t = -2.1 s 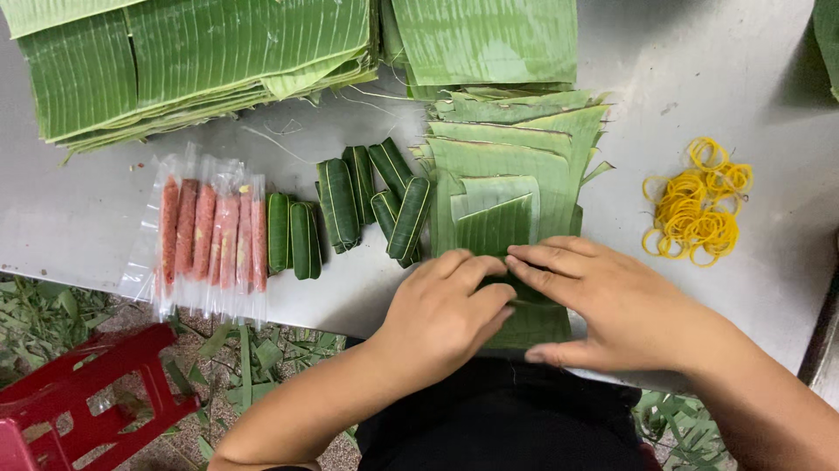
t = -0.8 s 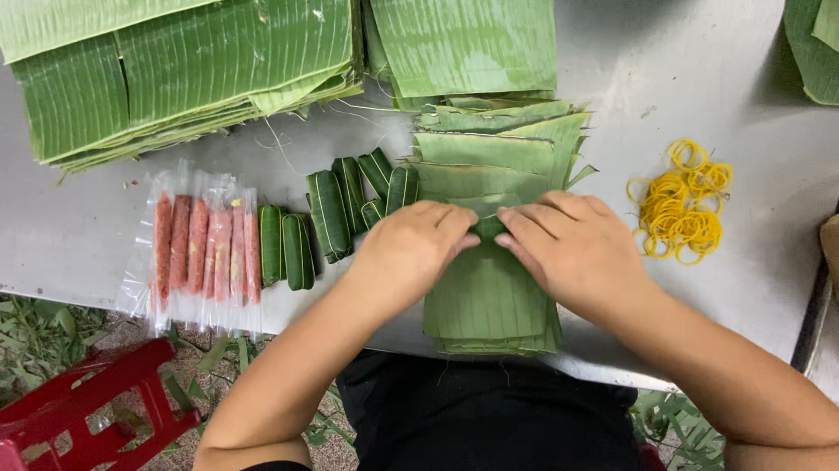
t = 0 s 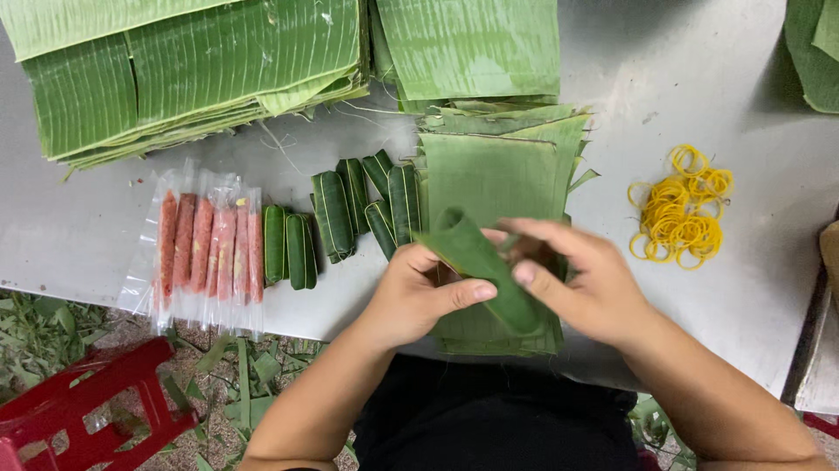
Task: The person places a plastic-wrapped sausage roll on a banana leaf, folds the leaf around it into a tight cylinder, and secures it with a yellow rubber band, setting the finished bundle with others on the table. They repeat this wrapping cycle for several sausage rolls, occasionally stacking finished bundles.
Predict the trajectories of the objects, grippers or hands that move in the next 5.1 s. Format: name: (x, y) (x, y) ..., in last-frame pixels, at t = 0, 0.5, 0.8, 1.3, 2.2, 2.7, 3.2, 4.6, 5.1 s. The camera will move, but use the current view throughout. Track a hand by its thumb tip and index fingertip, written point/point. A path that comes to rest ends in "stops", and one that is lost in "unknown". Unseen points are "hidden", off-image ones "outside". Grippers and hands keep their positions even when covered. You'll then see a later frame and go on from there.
banana leaf roll with yellowish edge: (485, 271) (510, 296) (499, 296) (529, 337) (531, 334) (489, 303) (494, 305) (472, 349) (479, 322)
yellow rubber band: hidden hidden hidden hidden hidden hidden hidden (505, 275) (506, 328)
left hand: (489, 291)/(498, 247) (493, 357)/(485, 227) (493, 340)/(501, 247) (493, 332)/(530, 319) (530, 366)/(525, 276) (502, 359)/(466, 242) (492, 378)/(473, 246) (491, 379)/(433, 312) (481, 384)/(487, 256)
right hand: (515, 283)/(505, 217) (516, 353)/(511, 269) (509, 355)/(496, 279) (496, 347)/(502, 324) (542, 292)/(529, 287) (626, 201)/(638, 202) (575, 257)/(576, 252) (511, 308)/(478, 245) (505, 300)/(479, 275)

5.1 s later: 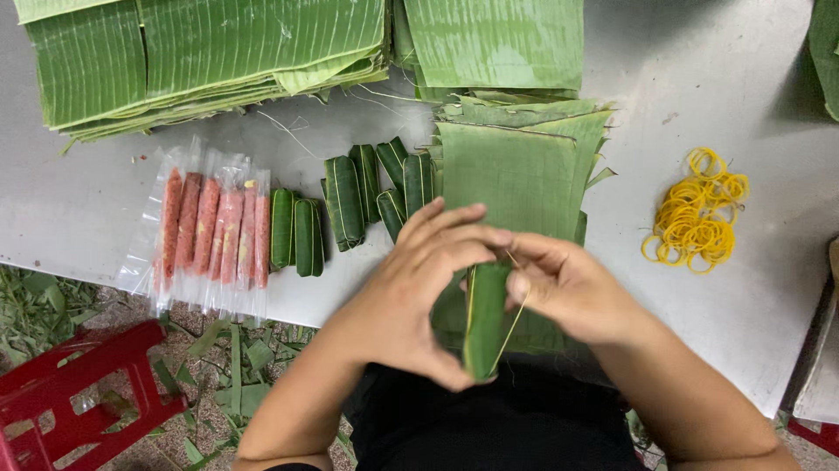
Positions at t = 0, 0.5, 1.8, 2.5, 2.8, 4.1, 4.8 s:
banana leaf roll with yellowish edge: (485, 318) (331, 198) stops
plastic-wrapped sausage: (170, 224) (170, 224) (170, 224) (170, 224) (170, 224) (173, 213) (445, 277)
banana leaf piece: (496, 42) (496, 37) (652, 129) (619, 36) (662, 42) (688, 58) (688, 58)
torn banana leaf strip: hidden hidden (330, 171) (245, 190) (204, 206) (541, 192) (482, 220)
left hand: (482, 380)/(497, 251) (392, 260)/(367, 176) (297, 166)/(331, 153) (201, 228)/(226, 241) (235, 218)/(255, 179) (199, 227)/(175, 203) (417, 281)/(437, 272)
right hand: (511, 297)/(484, 271) (445, 91)/(457, 13) (688, 162)/(673, 140) (649, 15)/(642, 24) (622, 25)/outside (542, 281)/(530, 265) (509, 298)/(504, 287)

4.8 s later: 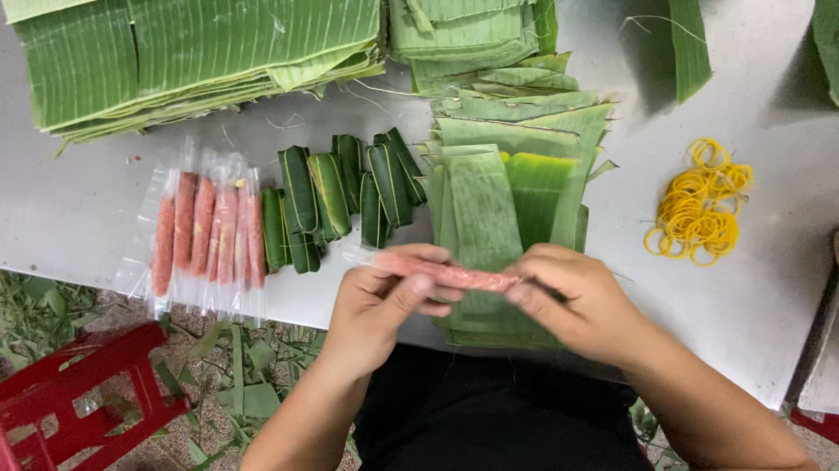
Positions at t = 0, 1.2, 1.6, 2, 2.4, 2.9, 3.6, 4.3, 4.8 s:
banana leaf roll: (535, 203) (498, 256) (501, 240) (510, 265) (493, 257) (499, 224) (492, 184) (499, 254) (505, 277)
torn banana leaf strip: (482, 216) (469, 216) (466, 208) (471, 225) hidden hidden hidden hidden hidden
left hand: (418, 278)/(438, 269) (473, 284)/(472, 259) (480, 334)/(481, 305) (477, 317)/(483, 294) (489, 254)/(481, 233) (487, 251)/(484, 225) (497, 205)/(483, 147) (522, 269)/(504, 183) (513, 316)/(508, 216)
right hand: (511, 294)/(506, 283) (513, 283)/(510, 250) (520, 269)/(502, 234) (533, 334)/(509, 261) (512, 288)/(507, 249) (510, 249)/(502, 218) (515, 202)/(511, 152) (507, 312)/(494, 248) (520, 325)/(501, 255)

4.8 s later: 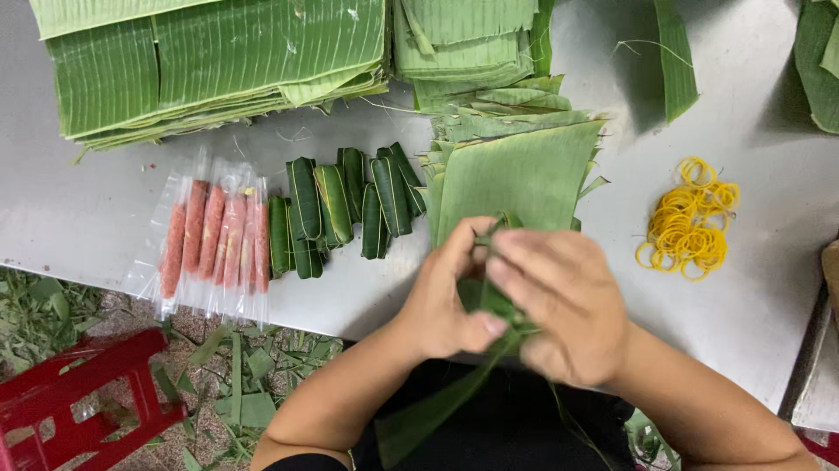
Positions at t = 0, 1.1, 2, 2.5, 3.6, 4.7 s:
banana leaf roll: (501, 288) (522, 296) (517, 306) (510, 308) (498, 304) (376, 215)
yellow rubber band: hidden hidden hidden (572, 279) (527, 318) hidden
left hand: (508, 326)/(505, 229) (490, 305)/(525, 268) (517, 367)/(505, 240) (490, 356)/(495, 247) (517, 350)/(474, 249) (305, 220)/(266, 203)
right hand: (515, 334)/(497, 265) (544, 288)/(525, 271) (663, 218)/(659, 210) (549, 318)/(532, 313) (523, 346)/(478, 292) (384, 220)/(409, 150)

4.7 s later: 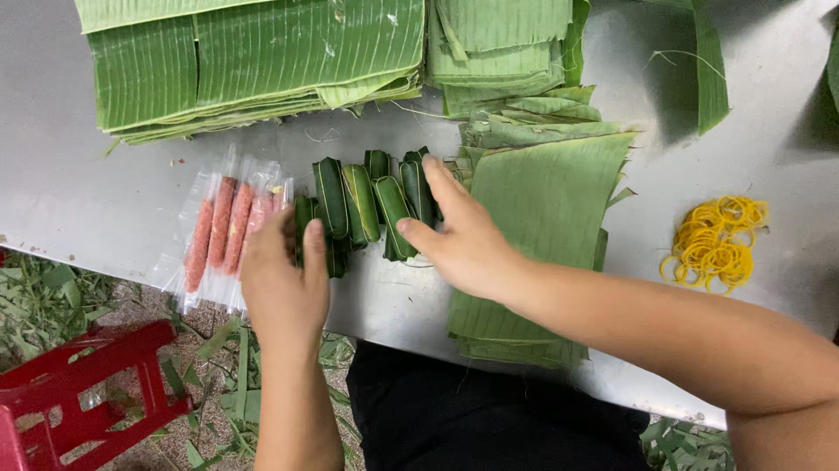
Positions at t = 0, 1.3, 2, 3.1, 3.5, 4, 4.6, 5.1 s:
bunch of leaf-wrapped bundles: (364, 212) (519, 234) (520, 268) (330, 368) (326, 365) (330, 356) (344, 345) (344, 370)
yellow rubber band: hidden hidden hidden hidden (737, 243) (314, 285) (291, 399) (274, 327)
left hand: (324, 220)/(285, 202) (519, 340)/(444, 163) (505, 344)/(489, 204) (384, 375)/(281, 368) (383, 381)/(279, 365) (380, 370)/(269, 346) (393, 374)/(291, 339) (401, 368)/(303, 360)
right hand: (402, 222)/(429, 154) (516, 317)/(590, 134) (536, 325)/(540, 202) (694, 224)/(715, 223) (756, 255)/(764, 255) (342, 314)/(345, 307) (325, 457)/(330, 459) (299, 343)/(285, 333)

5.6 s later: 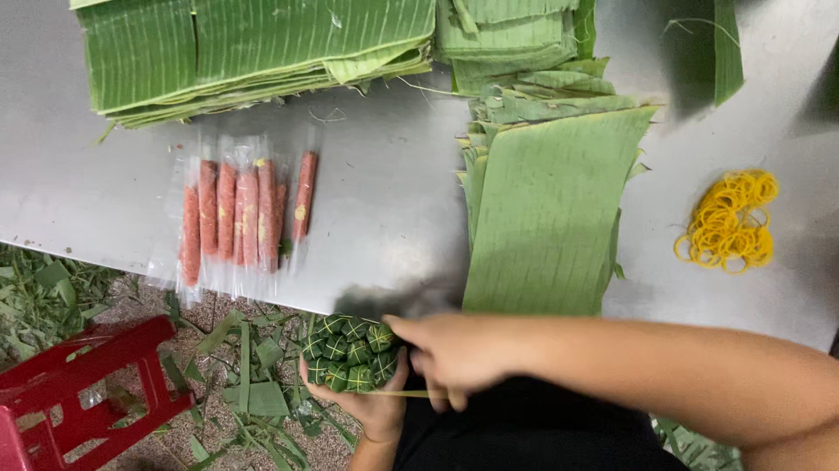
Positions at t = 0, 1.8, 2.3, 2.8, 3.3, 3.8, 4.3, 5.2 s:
banana leaf piece: (726, 50) (726, 50) (726, 50) outside (449, 238) (434, 262) (244, 211) (113, 349)
large banana leaf sheet: outside outside outside (322, 29) (454, 80) (370, 111) (434, 106) outside
left hand: (405, 351)/(306, 356) (556, 342)/(576, 282) (424, 149)/(421, 105) unknown

